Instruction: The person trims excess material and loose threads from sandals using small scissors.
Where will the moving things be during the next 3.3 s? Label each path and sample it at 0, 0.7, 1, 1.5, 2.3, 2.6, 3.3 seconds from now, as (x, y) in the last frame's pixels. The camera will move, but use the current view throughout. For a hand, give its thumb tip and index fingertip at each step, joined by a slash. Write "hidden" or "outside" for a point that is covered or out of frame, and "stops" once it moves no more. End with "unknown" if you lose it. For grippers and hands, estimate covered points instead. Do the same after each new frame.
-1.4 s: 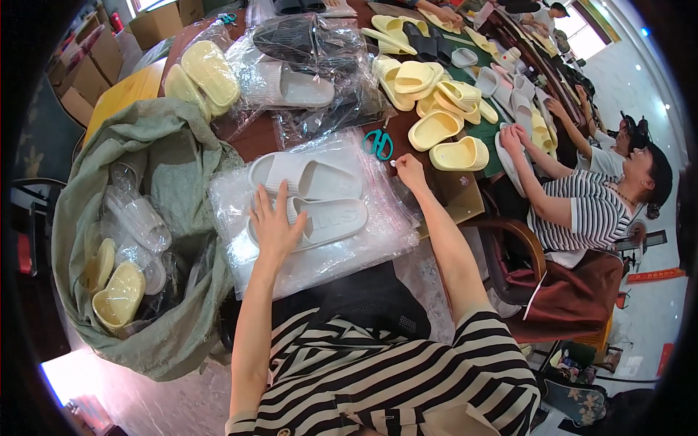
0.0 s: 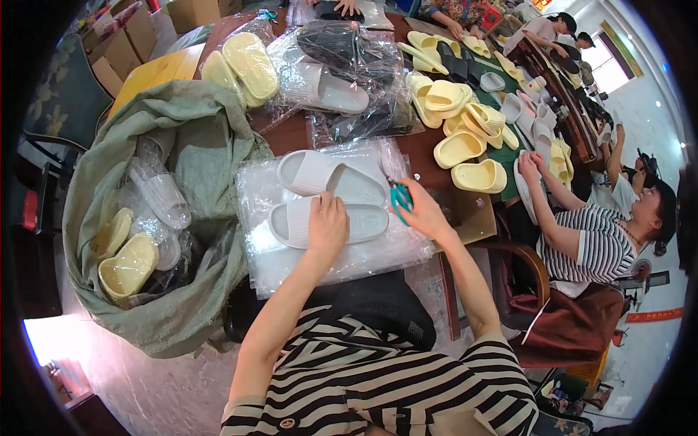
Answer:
small teal-handled scissors: (398, 193) (369, 202) (372, 209) (371, 201) (415, 144) stops
left hand: (345, 218)/(336, 204) (342, 216)/(345, 205) (339, 212)/(342, 199) (341, 215)/(345, 202) (343, 224)/(347, 211) (378, 240)/(389, 225) (360, 243)/(370, 217)
right hand: (396, 206)/(403, 182) (373, 215)/(375, 190) (378, 220)/(379, 196) (375, 212)/(377, 189) (416, 154)/(419, 149) (380, 197)/(368, 189) (448, 214)/(444, 212)

